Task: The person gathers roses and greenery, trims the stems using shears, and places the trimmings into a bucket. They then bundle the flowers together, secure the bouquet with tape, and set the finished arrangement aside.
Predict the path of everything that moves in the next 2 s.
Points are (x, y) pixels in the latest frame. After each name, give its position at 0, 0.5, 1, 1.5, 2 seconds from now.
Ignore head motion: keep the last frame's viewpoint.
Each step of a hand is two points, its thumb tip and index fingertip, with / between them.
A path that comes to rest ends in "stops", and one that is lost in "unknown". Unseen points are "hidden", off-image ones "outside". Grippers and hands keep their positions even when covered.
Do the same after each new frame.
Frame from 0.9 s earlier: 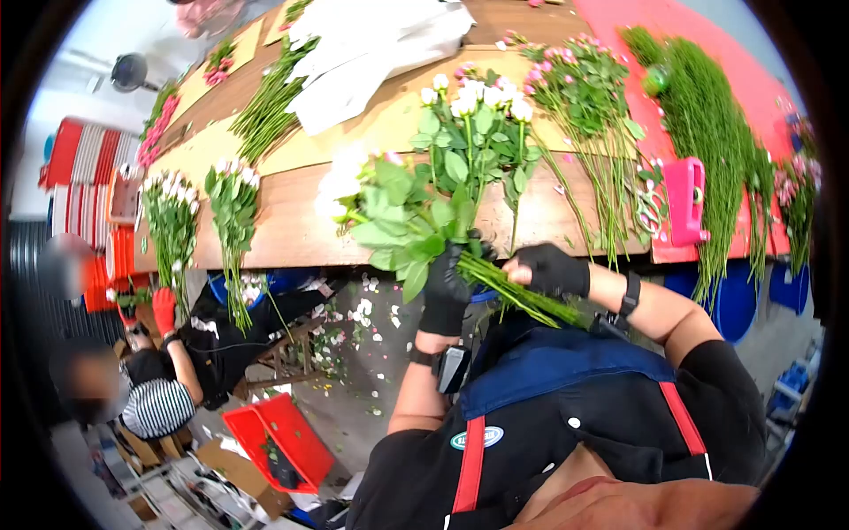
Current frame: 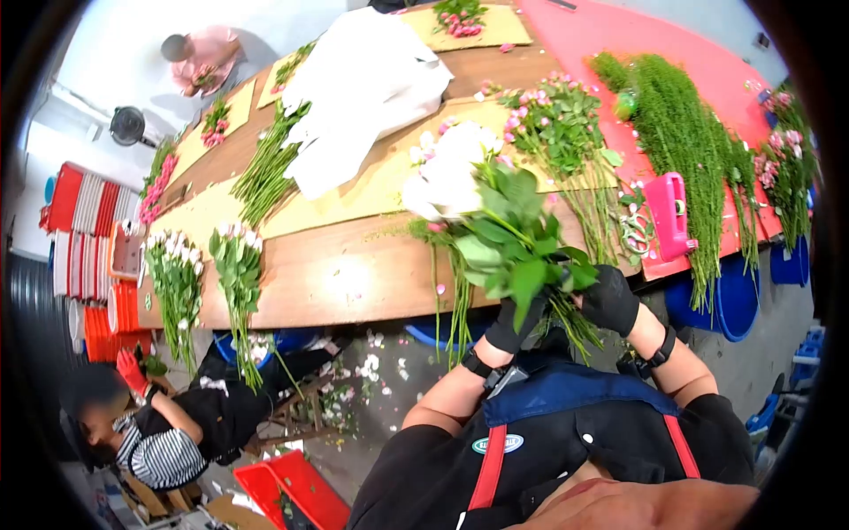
pink rose bouquet: (501, 232) (644, 259) (680, 150) (722, 180) (655, 269)
left hand: (545, 273)/(555, 263) (638, 335)/(653, 309) (700, 199)/(703, 197) (707, 278)/(714, 259) (690, 281)/(685, 277)
right hand: (576, 298)/(572, 285) (635, 329)/(645, 302) (688, 270)/(683, 250) (733, 257)/(728, 268) (703, 251)/(701, 247)

